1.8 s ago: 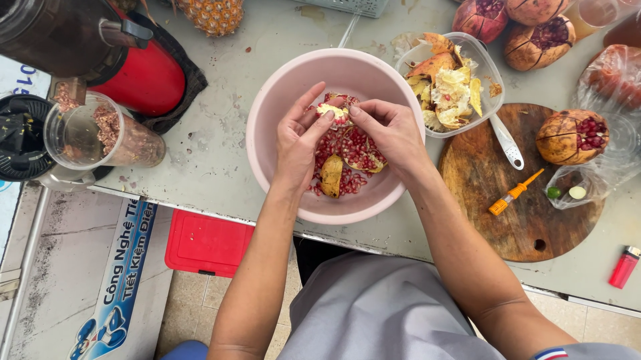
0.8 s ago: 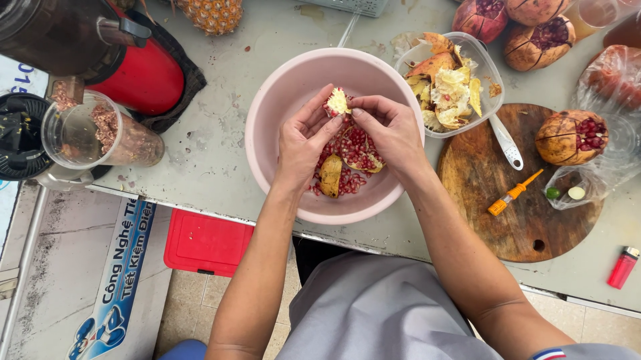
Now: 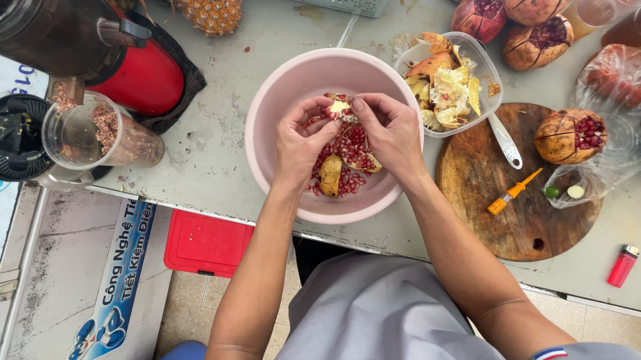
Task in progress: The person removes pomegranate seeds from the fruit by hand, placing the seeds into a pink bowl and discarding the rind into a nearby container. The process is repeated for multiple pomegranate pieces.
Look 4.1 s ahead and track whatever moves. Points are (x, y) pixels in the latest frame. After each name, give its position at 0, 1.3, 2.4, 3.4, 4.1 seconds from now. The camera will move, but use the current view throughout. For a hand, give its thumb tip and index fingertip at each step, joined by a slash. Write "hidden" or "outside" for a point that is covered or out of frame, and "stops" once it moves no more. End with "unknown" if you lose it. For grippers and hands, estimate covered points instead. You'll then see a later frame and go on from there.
small pomegranate piece with pale pith: (339, 108) (339, 109) (326, 101) (337, 113) (335, 121)
left hand: (337, 122)/(331, 101) (333, 114)/(336, 102) (315, 105)/(321, 94) (340, 123)/(335, 102) (344, 129)/(339, 109)
right hand: (356, 104)/(353, 101) (352, 117)/(348, 104) (351, 119)/(353, 101) (375, 106)/(373, 91) (346, 120)/(348, 109)

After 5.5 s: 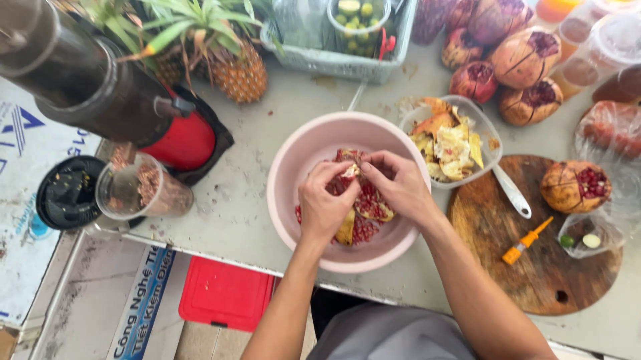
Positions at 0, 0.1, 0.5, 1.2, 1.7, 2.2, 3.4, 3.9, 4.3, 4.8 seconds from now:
small pomegranate piece with pale pith: (349, 172) (347, 177) (344, 152) (343, 148) (345, 152) (343, 149) (346, 154) (346, 161) (351, 155) (351, 153)
left hand: (355, 179)/(350, 162) (350, 182)/(344, 167) (349, 161)/(340, 136) (348, 156)/(346, 140) (342, 158)/(342, 143) (337, 154)/(338, 138) (337, 153)/(340, 140) (352, 162)/(352, 148) (349, 159)/(347, 146) (348, 160)/(348, 144)
right hand: (365, 167)/(361, 164) (367, 170)/(363, 168) (361, 153)/(356, 138) (355, 152)/(354, 138) (366, 142)/(356, 140) (359, 152)/(357, 147) (367, 149)/(361, 140) (361, 150)/(358, 149) (370, 142)/(361, 145) (360, 151)/(359, 138)

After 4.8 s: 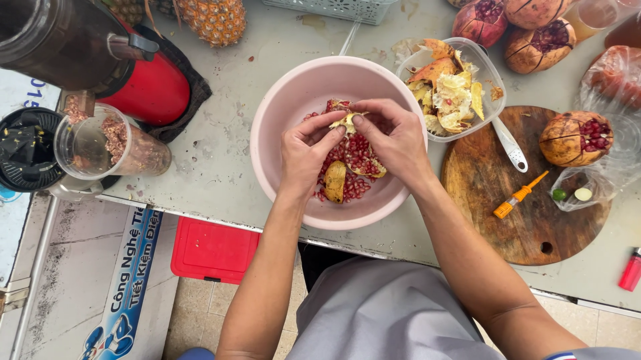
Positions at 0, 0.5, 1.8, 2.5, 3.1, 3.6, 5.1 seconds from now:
small pomegranate piece with pale pith: (345, 123) (343, 124) (344, 128) (406, 100) hidden hidden hidden
large pomegranate wedge with red seeds and yellow rind: (340, 106) (340, 106) (340, 106) (340, 106) (334, 115) (317, 134) (309, 109)
left hand: (341, 130)/(342, 113) (339, 126)/(338, 112) (329, 117)/(336, 115) (323, 126)/(333, 110) (303, 116)/(305, 106) (310, 112)/(327, 118) (313, 105)/(322, 112)
right hand: (355, 120)/(353, 106) (354, 119)/(349, 109) (353, 123)/(350, 113) (418, 99)/(406, 92) (349, 122)/(348, 102) (332, 134)/(325, 111) (340, 115)/(344, 96)

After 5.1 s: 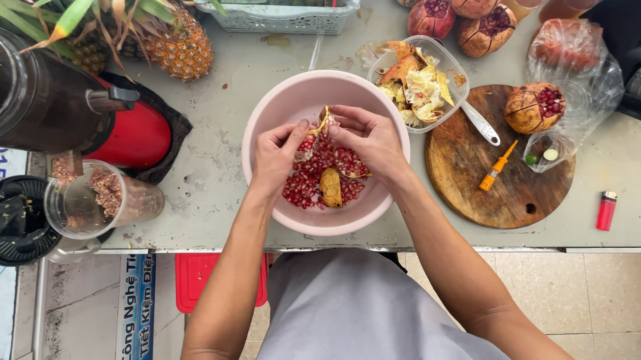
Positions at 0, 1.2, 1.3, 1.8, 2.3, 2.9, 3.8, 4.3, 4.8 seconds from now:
left hand: (306, 124)/(315, 128) (309, 123)/(309, 130) (309, 122)/(310, 130) (314, 125)/(314, 128) (293, 114)/(300, 126) (290, 111)/(299, 118) (307, 122)/(327, 120) (312, 122)/(324, 123) (323, 134)/(329, 129)
right hand: (334, 129)/(333, 109) (330, 135)/(334, 119) (329, 138)/(331, 124) (330, 132)/(335, 121) (333, 135)/(334, 120) (334, 133)/(335, 122) (374, 101)/(375, 94) (352, 125)/(350, 107) (340, 134)/(340, 115)

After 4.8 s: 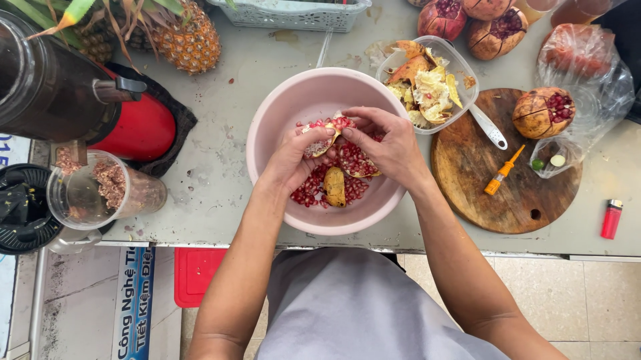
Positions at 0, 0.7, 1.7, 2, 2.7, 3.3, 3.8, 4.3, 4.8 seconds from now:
left hand: (328, 130)/(335, 126) (331, 134)/(333, 130) (338, 146)/(335, 134) (334, 136)/(330, 124) (336, 142)/(333, 127) (335, 143)/(335, 130) (334, 140)/(336, 130) (326, 126)/(332, 121) (331, 132)/(338, 128)
right hand: (345, 131)/(346, 112) (348, 132)/(346, 115) (353, 123)/(348, 109) (346, 133)/(347, 116) (352, 128)/(352, 115) (351, 133)/(350, 121) (358, 125)/(350, 116) (354, 129)/(350, 114) (347, 129)/(348, 121)

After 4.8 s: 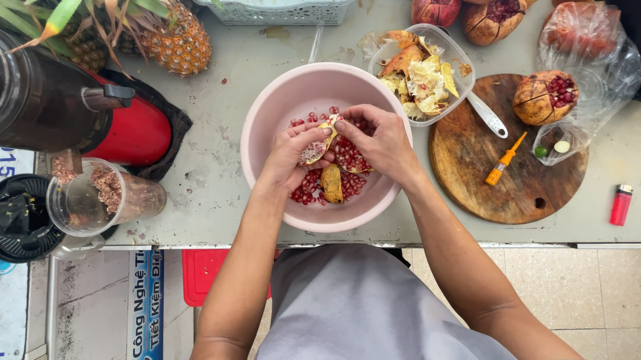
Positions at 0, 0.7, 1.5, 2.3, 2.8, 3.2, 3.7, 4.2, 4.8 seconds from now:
large pomegranate wedge with red seeds and yellow rind: (319, 140) (320, 141) (322, 139) (317, 139) (322, 133) (318, 133) (318, 131) (319, 129) (320, 125)
left hand: (324, 129)/(331, 125) (323, 134)/(331, 128) (322, 136)/(329, 128) (321, 135)/(326, 127) (330, 139)/(328, 125) (332, 140)/(327, 124) (330, 136)/(328, 119) (321, 128)/(325, 115) (322, 127)/(321, 111)
right hand: (339, 125)/(340, 117) (345, 124)/(340, 121) (351, 117)/(342, 111) (342, 133)/(340, 122) (351, 115)/(345, 113) (338, 133)/(339, 116) (345, 120)/(342, 112) (355, 115)/(348, 104) (341, 132)/(344, 118)

